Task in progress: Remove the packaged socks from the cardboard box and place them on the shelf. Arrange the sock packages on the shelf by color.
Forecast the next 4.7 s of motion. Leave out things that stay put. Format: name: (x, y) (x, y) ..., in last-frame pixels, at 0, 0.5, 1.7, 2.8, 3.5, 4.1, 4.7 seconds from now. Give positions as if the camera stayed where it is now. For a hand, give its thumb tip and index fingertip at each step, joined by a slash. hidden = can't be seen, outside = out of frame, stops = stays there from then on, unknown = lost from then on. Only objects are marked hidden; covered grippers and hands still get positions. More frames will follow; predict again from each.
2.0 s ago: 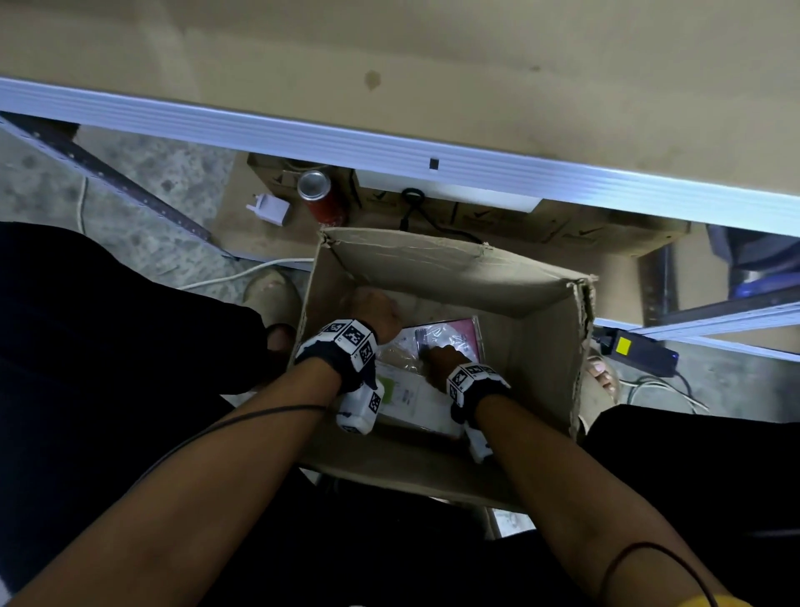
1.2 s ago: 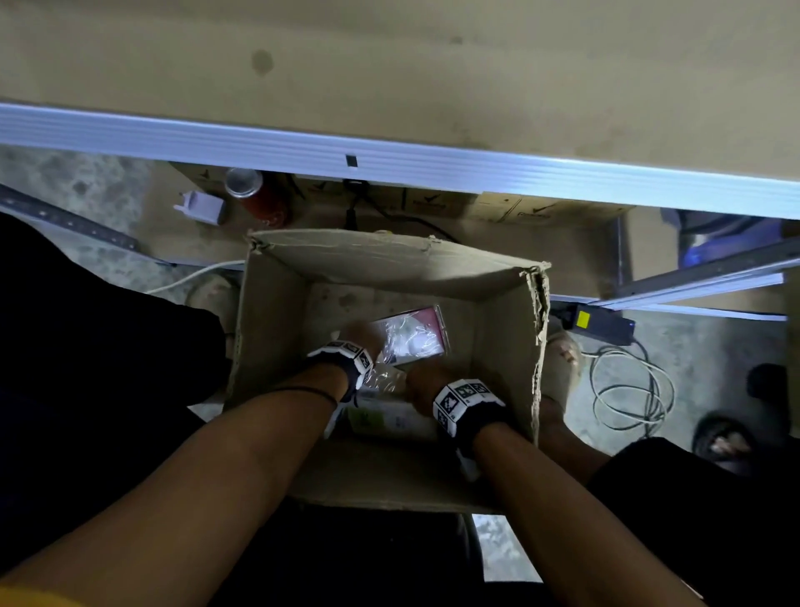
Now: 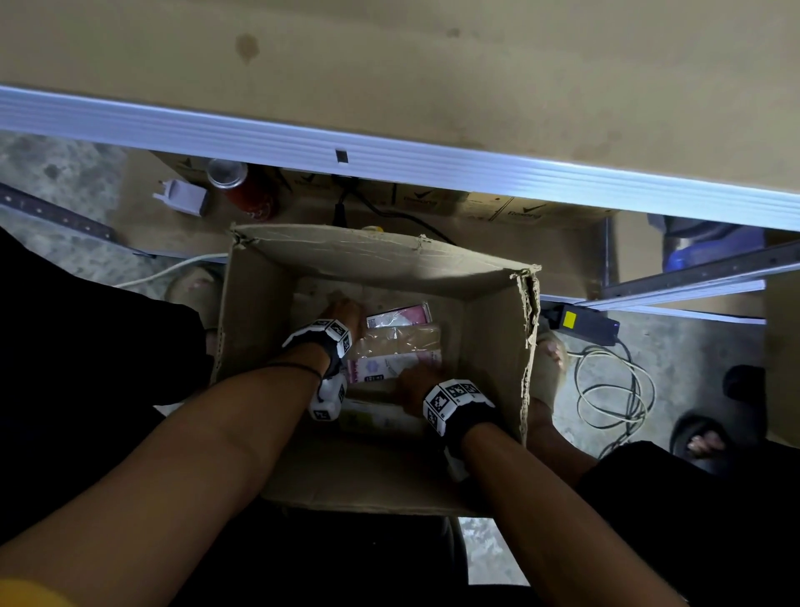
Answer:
pink-labelled beige stocking packages: (394, 349) (389, 348) (296, 157) outside outside outside outside
green package of white socks: (379, 418) (381, 414) (413, 425) outside outside outside outside
left hand: (361, 321)/(360, 325) (364, 331)/(363, 328) (201, 166)/(278, 234) outside outside outside unknown
right hand: (408, 400)/(405, 383) (408, 388)/(403, 368) (541, 313)/(534, 314) outside outside outside outside

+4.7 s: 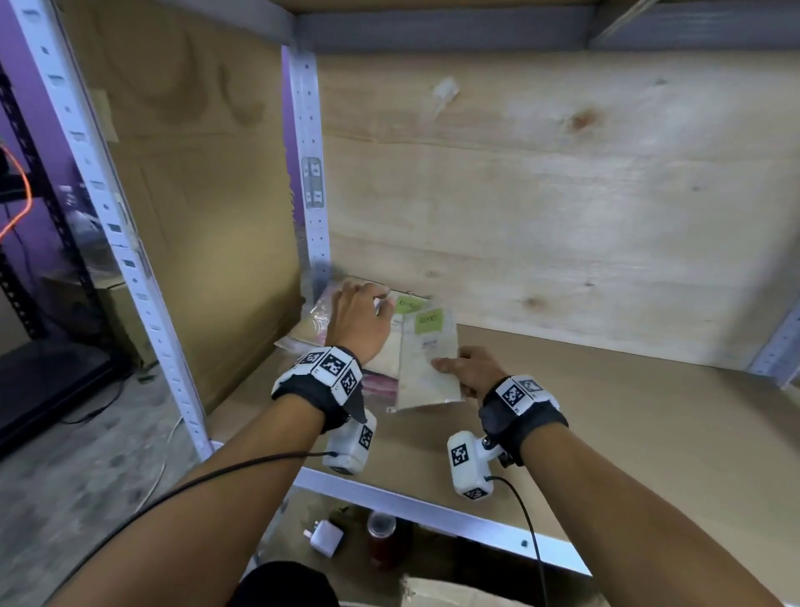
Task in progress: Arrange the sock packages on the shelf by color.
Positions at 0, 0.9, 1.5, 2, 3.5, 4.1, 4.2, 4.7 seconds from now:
green package of white socks: (428, 357) (553, 379) (615, 399) (634, 420) (751, 420) stops
left hand: (392, 296)/(389, 295) (538, 351)/(536, 348) (610, 417)/(612, 403) (618, 433)/(601, 419) (754, 433)/(750, 421) (584, 361)/(580, 368) (537, 350)/(538, 360) (381, 301)/(379, 313)
right hand: (432, 364)/(438, 365) (591, 407)/(588, 388) (642, 420)/(646, 413) (662, 448)/(671, 443) (791, 448)/(781, 428) (695, 439)/(684, 436) (649, 424)/(642, 423) (429, 348)/(441, 353)

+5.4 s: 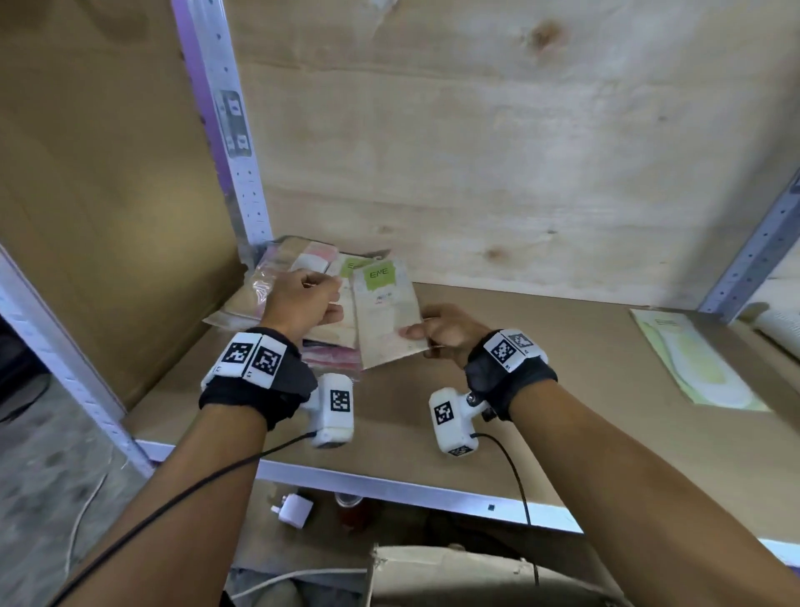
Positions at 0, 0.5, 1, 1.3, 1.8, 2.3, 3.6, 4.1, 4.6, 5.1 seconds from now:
green package of pink socks: (388, 313) (483, 310) (536, 358) (565, 358) (639, 334) (694, 348) stops
green package of beige socks: (344, 300) (344, 300) (344, 300) (344, 300) (344, 300) (344, 300) (344, 300) (344, 300) (342, 299) (394, 328)
left hand: (338, 278)/(336, 284) (503, 277)/(475, 293) (511, 331)/(515, 329) (543, 334)/(544, 343) (639, 366)/(638, 353) (689, 375)/(670, 365) (567, 330)/(561, 328) (362, 291)/(360, 297) (294, 306)/(293, 314) (356, 312)/(352, 312)
right hand: (401, 335)/(404, 328) (541, 364)/(516, 340) (590, 391)/(576, 380) (608, 395)/(598, 385) (673, 370)/(685, 362) (736, 381)/(742, 380) (685, 348)/(684, 343) (452, 337)/(446, 332) (333, 320)/(362, 309) (412, 345)/(417, 338)

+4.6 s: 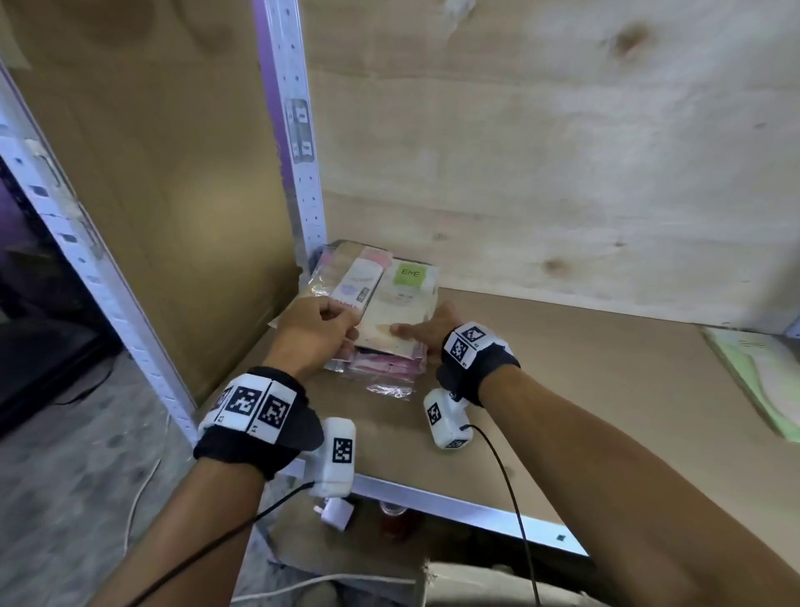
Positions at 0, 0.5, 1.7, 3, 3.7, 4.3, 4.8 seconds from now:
green package of beige socks: (399, 307) (455, 340) (582, 386) (775, 370) (777, 383) stops
left hand: (357, 312)/(356, 320) (418, 322)/(412, 321) (564, 344)/(557, 342) (792, 410)/(747, 389) outside/(748, 387) (585, 344)/(572, 356) (397, 290)/(396, 299)
right hand: (390, 328)/(417, 317) (473, 358)/(477, 351) (666, 399)/(658, 390) outside outside (702, 399)/(697, 397) (471, 354)/(470, 354)

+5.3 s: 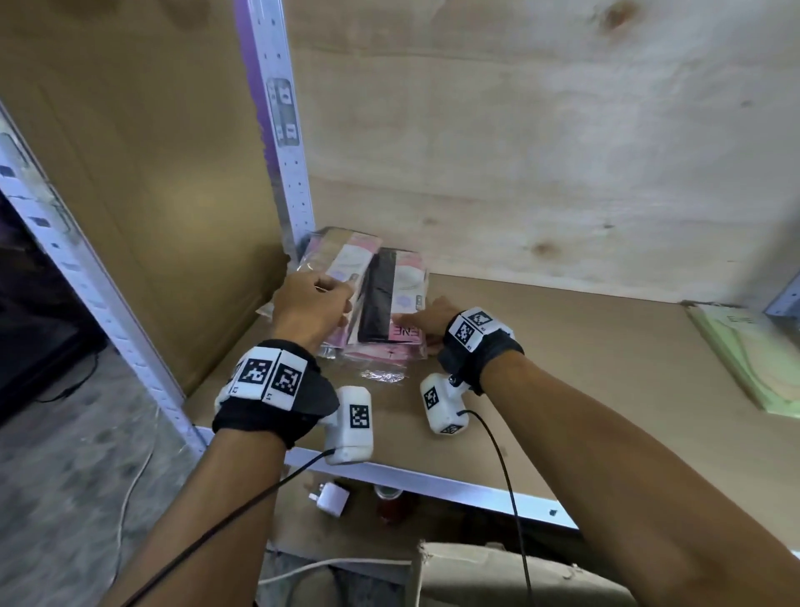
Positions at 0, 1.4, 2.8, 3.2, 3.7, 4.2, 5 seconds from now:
pink package of black stockings: (391, 295) (570, 332) (575, 336) (577, 389) (596, 387) (628, 346) (632, 360)
left hand: (349, 283)/(350, 291) (528, 312)/(521, 323) (552, 323)/(547, 329) (530, 315)/(519, 323) (534, 304)/(526, 350) (618, 340)/(597, 368) (648, 407)/(626, 390)
right hand: (392, 319)/(412, 318) (661, 347)/(640, 347) (641, 384)/(618, 349) (670, 410)/(636, 389) (693, 409)/(664, 387) (690, 387)/(694, 376) (677, 406)/(689, 405)

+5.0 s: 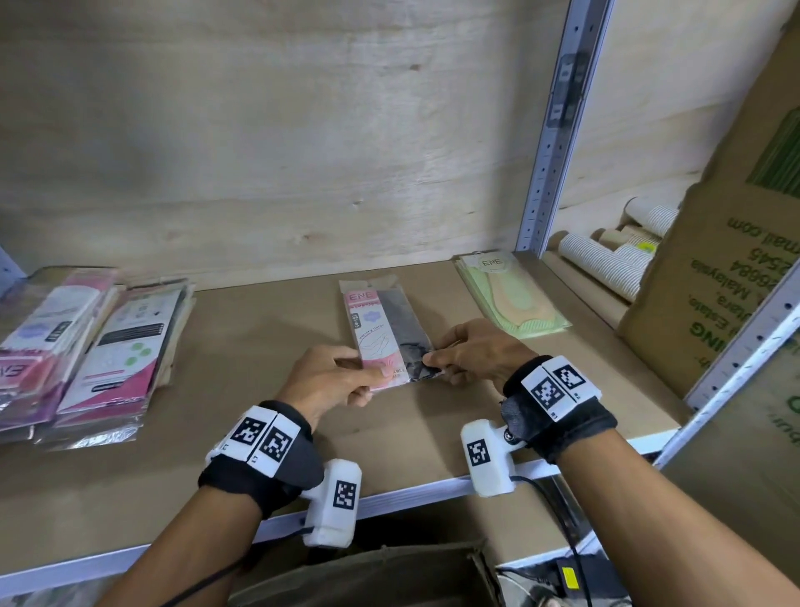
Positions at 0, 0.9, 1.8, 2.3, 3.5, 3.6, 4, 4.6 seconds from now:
pink package of black stockings: (386, 330) (425, 316) (434, 311) (414, 300) stops
pink package of black stockings: (122, 350) (122, 350) (122, 350) (122, 350) (140, 345) (158, 345) (268, 303) (344, 330)
left hand: (393, 374)/(382, 362) (428, 350)/(419, 335) (431, 343)/(417, 328) (256, 326)/(253, 326) (37, 380)/(48, 354) (63, 388)/(90, 335) (227, 326)/(228, 321) (301, 297)/(310, 302)
right hand: (424, 363)/(435, 357) (449, 332)/(455, 330) (460, 325)/(464, 319) (361, 340)/(357, 341) (172, 356)/(176, 348) (186, 346)/(194, 333) (298, 273)/(288, 291) (372, 338)/(363, 332)

